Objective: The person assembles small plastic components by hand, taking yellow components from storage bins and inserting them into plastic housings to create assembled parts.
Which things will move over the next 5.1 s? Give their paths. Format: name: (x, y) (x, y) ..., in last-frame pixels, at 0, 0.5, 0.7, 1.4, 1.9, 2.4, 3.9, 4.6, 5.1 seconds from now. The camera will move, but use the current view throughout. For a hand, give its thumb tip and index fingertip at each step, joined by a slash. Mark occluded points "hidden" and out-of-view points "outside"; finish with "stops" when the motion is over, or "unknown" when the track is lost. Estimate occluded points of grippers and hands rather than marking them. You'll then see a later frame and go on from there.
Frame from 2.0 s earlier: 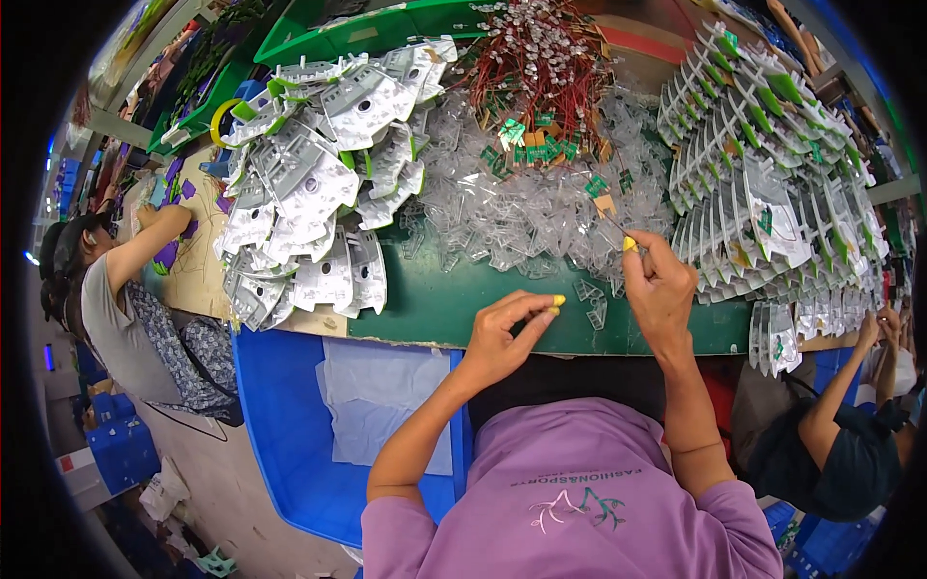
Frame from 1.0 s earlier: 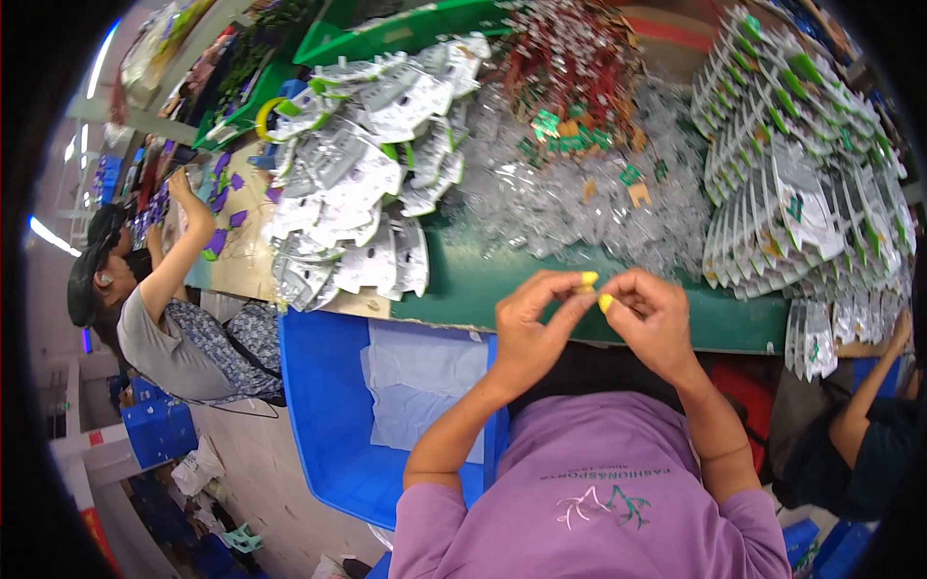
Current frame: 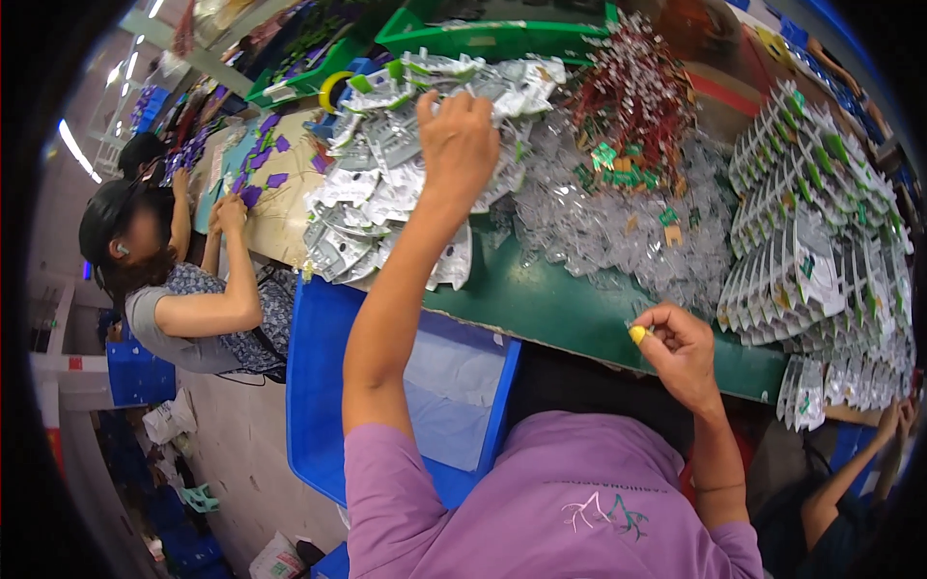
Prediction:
white and grey plastic housing: (471, 96) (585, 333) (584, 333) (587, 346) (590, 350) (592, 348) (601, 348) (593, 349) (674, 388)
small circuit board with red wire: (634, 327) hidden hidden hidden hidden hidden (591, 350) (575, 367) (643, 411)
clear plastic lens piece: hidden hidden hidden (539, 290) (590, 318) (592, 317) (598, 315) (599, 317) (657, 355)
left hand: (482, 131)/(490, 114) (568, 376)/(576, 358) (574, 369)/(576, 348) (537, 289)/(540, 273) (562, 349)/(578, 332) (579, 350)/(587, 329) (579, 344)/(610, 304) (581, 334)/(604, 296) (554, 313)/(567, 286)
right hand: (637, 336)/(639, 328) (613, 344)/(618, 336) (603, 347)/(604, 340) (612, 356)/(603, 338) (616, 354)/(602, 338) (614, 355)/(620, 340) (611, 390)/(603, 375) (603, 397)/(597, 382) (698, 413)/(706, 401)

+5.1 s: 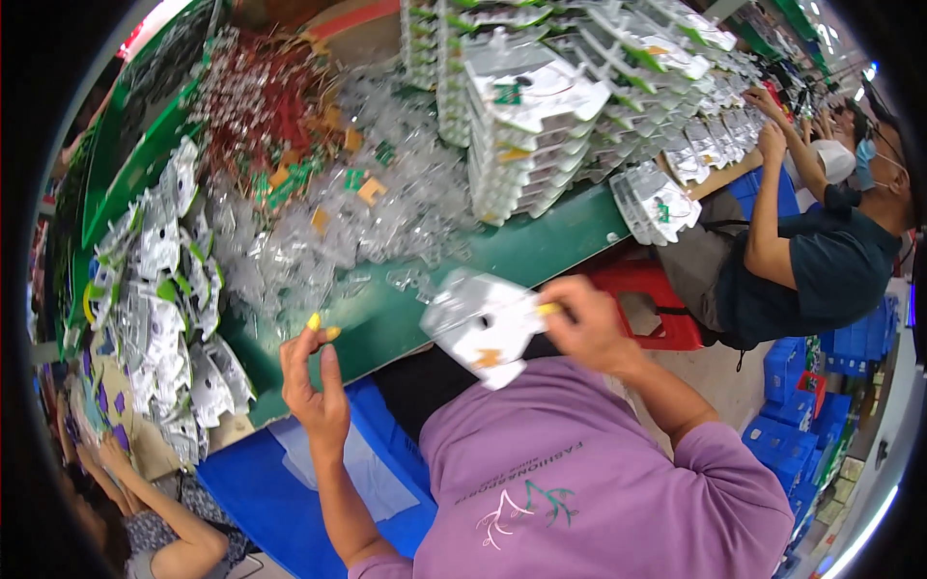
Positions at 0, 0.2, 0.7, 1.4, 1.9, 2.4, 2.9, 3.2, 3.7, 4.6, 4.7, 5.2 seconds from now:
white and grey plastic housing: (482, 326) (677, 209) (680, 189) (676, 183) (674, 191) stops
small circuit board with red wire: hidden hidden hidden hidden hidden hidden hidden hidden hidden (357, 333) (368, 337) (377, 328)
clear plastic lens piece: (456, 300) (639, 186) (645, 171) (645, 165) hidden hidden hidden hidden hidden hidden hidden hidden
left hand: (331, 351)/(316, 322) (360, 332)/(352, 304) (376, 339)/(370, 317) (379, 339)/(377, 323) (397, 331)/(396, 315) (406, 323)/(406, 312) (393, 274)/(387, 265) (377, 279)/(371, 273) (321, 285)/(308, 276) (326, 363)/(315, 337) (347, 357)/(339, 346) (372, 340)/(356, 325)
right hand: (549, 312)/(544, 296) (698, 233)/(698, 221) (707, 210)/(698, 198) (663, 224)/(656, 221) (683, 256)/(683, 239) (337, 174)/(323, 162) (280, 226)/(278, 213) (258, 234)/(256, 225) (289, 236)/(286, 230) (393, 318)/(377, 317) (398, 324)/(382, 322) (391, 337)/(379, 329)

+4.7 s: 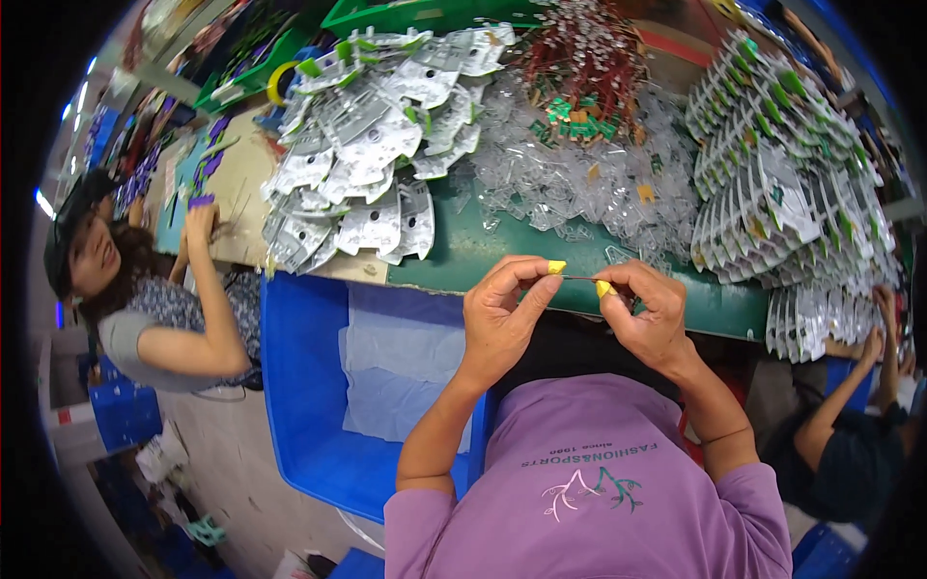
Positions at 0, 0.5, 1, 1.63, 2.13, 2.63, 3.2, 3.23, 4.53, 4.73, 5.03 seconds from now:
white and grey plastic housing: (371, 129) (371, 129) (371, 129) (507, 257) (531, 291) (557, 296) (560, 298) (561, 300) (570, 299) stops
small circuit board with red wire: (582, 279) (587, 278) (572, 246) (608, 264) hidden hidden hidden hidden (557, 315) stops
clear plastic lens piece: hidden hidden hidden hidden hidden (488, 265) (552, 266) (553, 266) (557, 263) (551, 261) (679, 281)
left hand: (555, 282)/(555, 269) (573, 284)/(568, 265) (492, 216)/(481, 181) (511, 295)/(516, 278) (521, 282)/(513, 263) (475, 257)/(480, 239) (525, 300)/(537, 280) (529, 300)/(543, 280) (551, 301)/(572, 253) (540, 298)/(562, 253) (545, 295)/(568, 257)
right hand: (608, 286)/(601, 276) (593, 293)/(590, 280) (576, 255)/(575, 249) (617, 274)/(613, 267) (557, 296)/(553, 286) (588, 301)/(571, 283) (584, 300)/(572, 287) (584, 301)/(572, 288) (587, 332)/(577, 316) (585, 333)/(578, 317) (613, 313)/(616, 293)

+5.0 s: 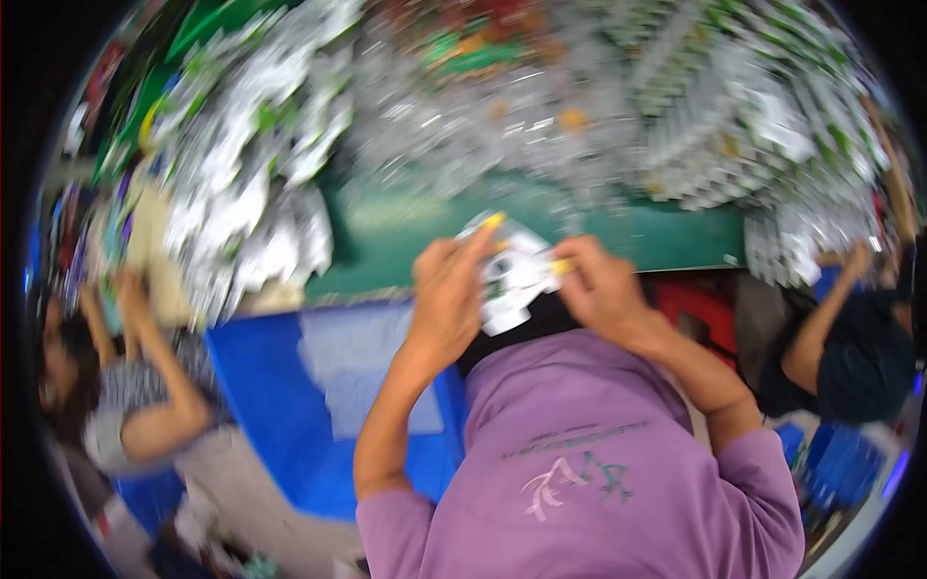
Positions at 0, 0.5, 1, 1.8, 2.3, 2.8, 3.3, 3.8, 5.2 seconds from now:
white and grey plastic housing: (508, 272) (795, 259) (802, 241) (802, 241) (802, 241) (802, 241) hidden hidden hidden
white and grey plastic housing: (211, 150) (211, 150) (211, 150) (211, 150) (211, 150) (211, 150) (211, 150) (204, 152) (483, 277)
small circuit board with red wire: (495, 287) (787, 260) hidden hidden hidden hidden hidden hidden hidden
small circuit board with red wire: hidden hidden hidden (577, 139) (573, 243) (539, 247) (451, 251) outside hidden
clear plastic lens piece: (636, 224) (793, 228) hidden hidden hidden hidden hidden hidden hidden
left hand: (477, 276)/(492, 228) outside outside/(812, 567) (526, 413)/(549, 396) (526, 232)/(523, 198) (525, 248)/(518, 231) (457, 252)/(463, 217) (249, 174)/(238, 144) (449, 193)/(423, 183)
right hand: (564, 275)/(562, 253) (814, 290)/(817, 284) (808, 291)/(814, 284) (595, 149)/(595, 150) (619, 263)/(623, 259) (555, 247)/(544, 237) (492, 250)/(479, 247) outside (521, 273)/(505, 261)

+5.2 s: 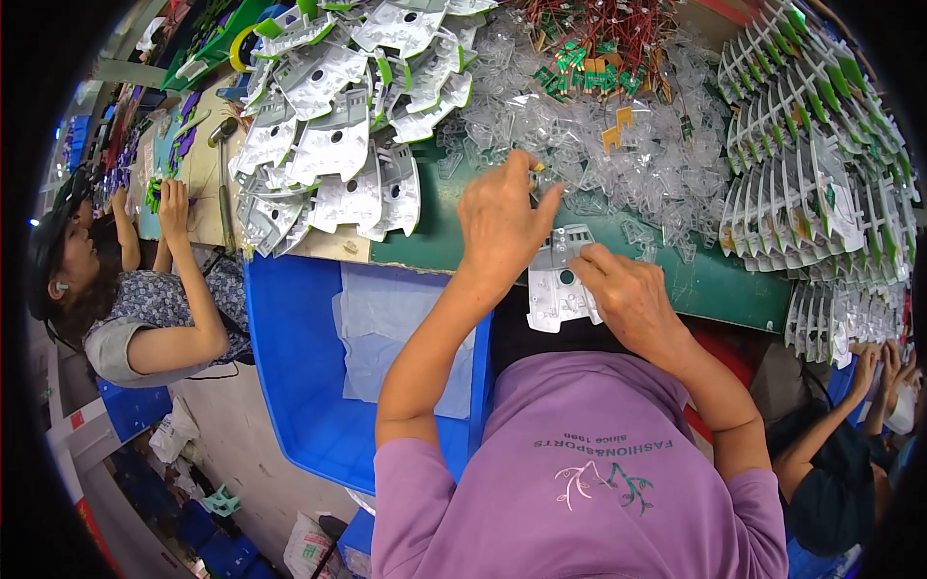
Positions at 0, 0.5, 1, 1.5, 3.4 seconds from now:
white and grey plastic housing: (562, 278) (570, 282) (571, 280) (575, 279) (859, 332)
small circuit board with red wire: hidden hidden hidden (588, 336) (856, 339)
clear plastic lens piece: (540, 179) (564, 243) (568, 243) (570, 237) hidden
left hand: (549, 190)/(529, 174) (542, 285)/(556, 263) (554, 277)/(553, 236) (555, 276)/(587, 226) outside
right hand: (596, 284)/(586, 268) (595, 279)/(584, 263) (601, 292)/(598, 264) (614, 319)/(600, 296) (771, 359)/(779, 347)

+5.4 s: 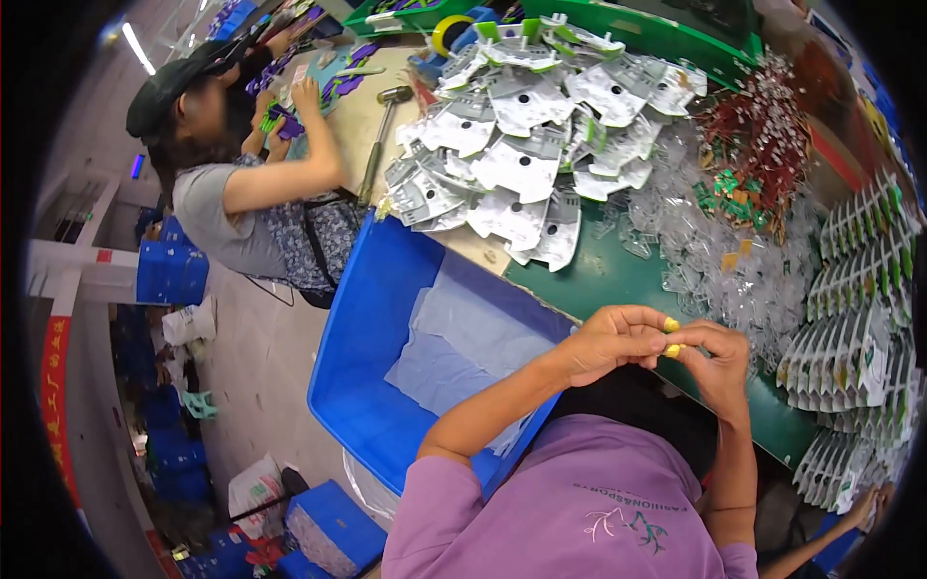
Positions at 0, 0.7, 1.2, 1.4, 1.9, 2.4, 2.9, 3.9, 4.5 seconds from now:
white and grey plastic housing: hidden (498, 56) (630, 281) (649, 339) (643, 340) (654, 355) (658, 359) (663, 358) (717, 418)
small circuit board with red wire: (672, 339) (725, 502) (753, 449) (684, 360) (725, 354) hidden hidden (654, 378) (699, 448)
clear plastic lens piece: hidden hidden hidden hidden (645, 237) (640, 298) (665, 324) (667, 320) (727, 385)
left hand: (661, 342)/(671, 329) (503, 66)/(509, 48) (600, 307)/(609, 299) (629, 378)/(639, 366) (623, 267)/(638, 256) (601, 326)/(630, 307) (639, 353)/(657, 338) (647, 350)/(685, 314) (682, 439)/(712, 421)
right hand: (671, 350)/(665, 339) outside (745, 457)/(742, 455) (691, 368)/(697, 360) (665, 356)/(664, 345) (676, 364)/(672, 347) (679, 356)/(679, 344) (662, 399)/(663, 381) (737, 458)/(752, 445)

